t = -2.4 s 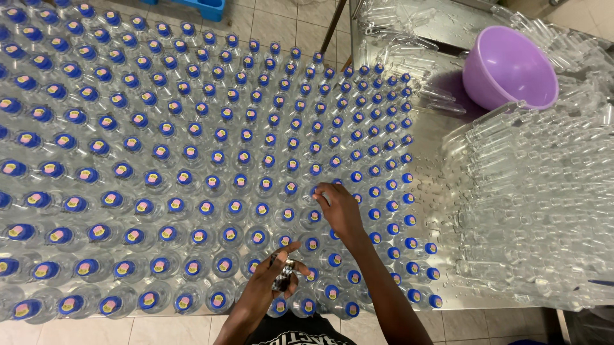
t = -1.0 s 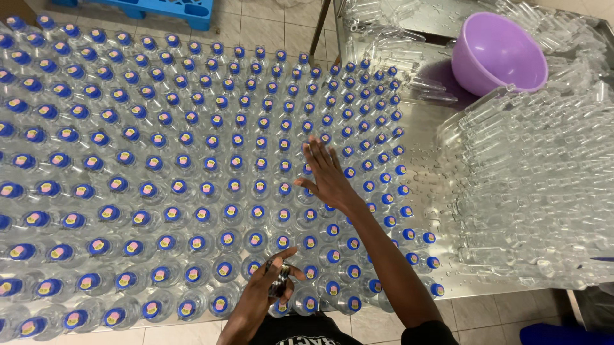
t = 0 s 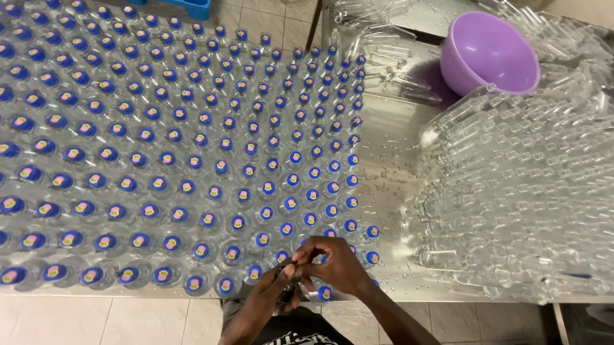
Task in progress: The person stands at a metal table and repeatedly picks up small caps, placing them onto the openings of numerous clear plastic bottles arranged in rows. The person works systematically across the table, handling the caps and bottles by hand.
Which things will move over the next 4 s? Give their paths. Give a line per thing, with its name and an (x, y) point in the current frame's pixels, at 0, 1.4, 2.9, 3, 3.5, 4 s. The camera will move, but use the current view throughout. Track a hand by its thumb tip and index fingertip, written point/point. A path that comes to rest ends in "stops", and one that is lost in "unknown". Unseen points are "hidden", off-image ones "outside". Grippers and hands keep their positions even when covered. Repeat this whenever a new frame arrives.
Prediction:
bunch of clear cap seals: (288, 286) (202, 303) (230, 288) (228, 290) (235, 288) (246, 288)
clear plastic cap seal: (293, 262) (295, 158) hidden hidden hidden hidden
left hand: (291, 266)/(310, 268) (198, 276)/(227, 264) (221, 266)/(247, 253) (220, 267)/(246, 253) (228, 267)/(251, 254) (240, 260)/(266, 248)
right hand: (292, 271)/(296, 260) (291, 165)/(296, 156) (266, 187)/(263, 177) (267, 191)/(267, 180) (268, 197)/(270, 171) (243, 273)/(240, 263)

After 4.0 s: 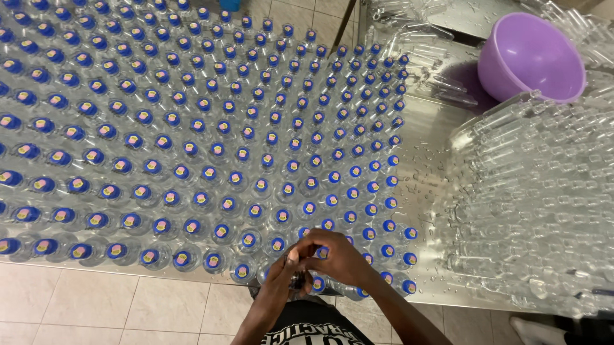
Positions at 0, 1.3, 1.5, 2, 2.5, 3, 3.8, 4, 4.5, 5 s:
bunch of clear cap seals: (298, 278) (295, 273) (293, 275) (293, 275) (292, 275) (309, 268) (320, 263) (316, 266) (314, 265) (314, 262)
clear plastic cap seal: (296, 261) (340, 170) (340, 166) (335, 177) (334, 176) hidden hidden hidden hidden hidden
clear plastic cap seal: hidden hidden hidden hidden hidden (311, 252) (362, 160) (357, 165) (357, 171) (356, 171)
left hand: (295, 251)/(314, 241) (293, 251)/(308, 240) (291, 252)/(307, 242) (290, 252)/(307, 243) (288, 253)/(305, 244) (306, 240)/(331, 258) (315, 242)/(337, 242) (320, 256)/(329, 243) (312, 251)/(326, 241) (308, 244)/(324, 236)
right hand: (296, 264)/(293, 254) (340, 170)/(336, 162) (341, 167)/(337, 162) (336, 181)/(336, 178) (336, 185)/(336, 179) (313, 262)/(314, 246) (362, 163)/(363, 153) (357, 166)/(355, 157) (356, 177)/(358, 166) (357, 179)/(357, 163)

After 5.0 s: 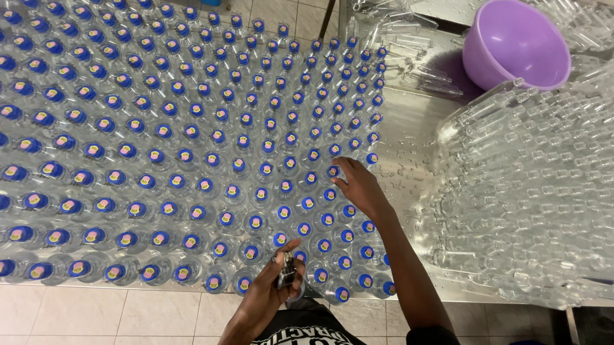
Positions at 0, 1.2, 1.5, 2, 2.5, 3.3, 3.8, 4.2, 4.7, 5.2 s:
bunch of clear cap seals: (286, 270) (302, 266) (299, 268) (301, 267) (299, 269) (324, 274) (324, 258) (320, 260) (335, 256) (337, 256)
clear plastic cap seal: hidden hidden hidden hidden hidden (333, 256) (358, 212) (379, 146) (383, 153) (383, 155)
left hand: (278, 253)/(298, 242) (301, 248)/(321, 243) (295, 253)/(315, 245) (298, 251)/(317, 244) (295, 252)/(316, 246) (325, 256)/(341, 266) (322, 246)/(342, 247) (315, 248)/(335, 246) (329, 244)/(348, 244) (331, 244)/(347, 239)
right hand: (334, 180)/(333, 163) (356, 167)/(357, 156) (357, 156)/(353, 148) (352, 168)/(354, 159) (348, 173)/(349, 154) (328, 261)/(333, 252) (353, 220)/(351, 208) (381, 148)/(380, 139) (378, 161)/(380, 157) (381, 162)/(379, 159)

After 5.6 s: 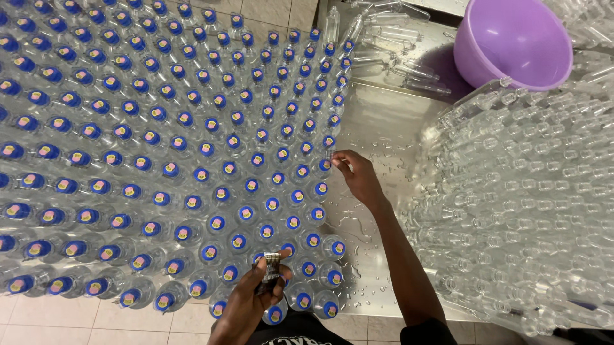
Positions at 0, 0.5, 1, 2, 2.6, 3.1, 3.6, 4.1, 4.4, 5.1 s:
bunch of clear cap seals: (270, 271) (269, 269) (268, 266) (262, 274) (261, 278) (268, 285) (204, 334) (148, 328) (136, 325) (152, 313)
clear plastic cap seal: (329, 160) (329, 162) (322, 165) (325, 165) (324, 166) (318, 167) hidden hidden hidden hidden
clear plastic cap seal: hidden hidden hidden hidden hidden hidden (214, 318) (193, 230) (202, 222) (215, 223)
left hand: (260, 260)/(287, 252) (259, 257)/(287, 251) (257, 254)/(285, 249) (253, 263)/(280, 253) (249, 267)/(277, 257) (260, 272)/(287, 263) (207, 328)/(235, 329) (140, 311)/(178, 300) (127, 311)/(168, 300) (140, 300)/(181, 287)
right hand: (333, 160)/(332, 158) (338, 159)/(335, 163) (321, 168)/(323, 161) (321, 174)/(325, 157) (320, 174)/(326, 155) (301, 260)/(299, 244) (218, 324)/(213, 311) (195, 236)/(198, 218) (206, 223)/(202, 212) (216, 231)/(218, 228)

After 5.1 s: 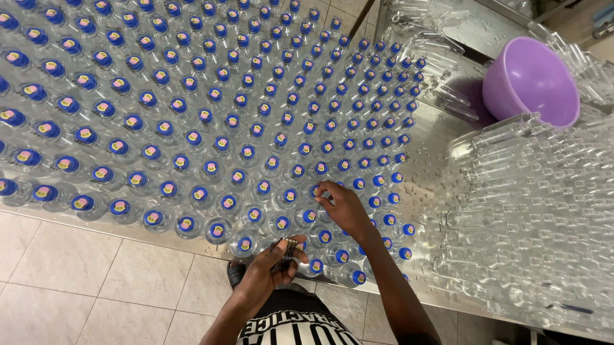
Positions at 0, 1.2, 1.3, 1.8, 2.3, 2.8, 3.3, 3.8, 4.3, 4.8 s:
bunch of clear cap seals: (286, 255) (307, 254) (307, 253) (308, 254) (304, 257) (302, 257) (303, 258) (303, 261) (305, 257) (304, 255)
clear plastic cap seal: hidden (342, 171) (342, 171) (341, 179) (340, 189) (339, 187) hidden hidden hidden hidden
clear plastic cap seal: hidden hidden hidden hidden hidden hidden hidden (366, 192) (373, 176) (361, 168)
left hand: (283, 241)/(304, 238) (305, 240)/(326, 239) (304, 241)/(325, 240) (306, 240)/(326, 238) (301, 243)/(321, 243) (300, 243)/(320, 243) (300, 244)/(320, 244) (302, 246)/(321, 247) (303, 243)/(322, 243) (302, 241)/(321, 241)
right hand: (317, 199)/(319, 197) (343, 179)/(342, 164) (345, 177)/(343, 165) (345, 183)/(340, 171) (340, 195)/(339, 186) (337, 196)/(336, 184) (333, 218)/(330, 203) (365, 198)/(373, 183) (374, 177)/(378, 166) (365, 171)/(363, 159)

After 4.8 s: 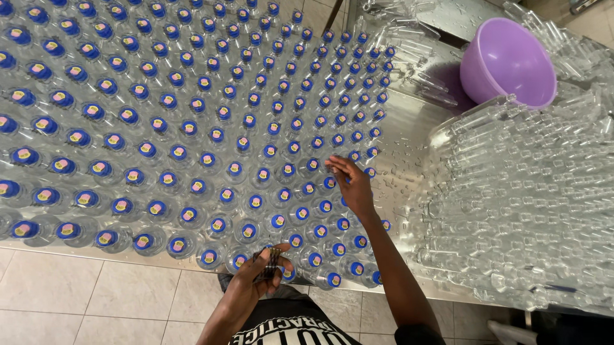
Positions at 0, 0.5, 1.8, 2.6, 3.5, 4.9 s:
bunch of clear cap seals: (271, 264) (272, 262) (281, 266) (288, 258) (285, 257) (321, 258)
clear plastic cap seal: hidden hidden (291, 246) (353, 181) (353, 176) hidden
left hand: (266, 250)/(289, 247) (267, 249)/(290, 247) (279, 252)/(303, 253) (286, 245)/(307, 245) (283, 243)/(303, 243) (322, 242)/(339, 246)
right hand: (333, 170)/(331, 158) (338, 178)/(332, 168) (297, 248)/(294, 235) (354, 185)/(352, 174) (350, 184)/(355, 162) (375, 201)/(372, 191)

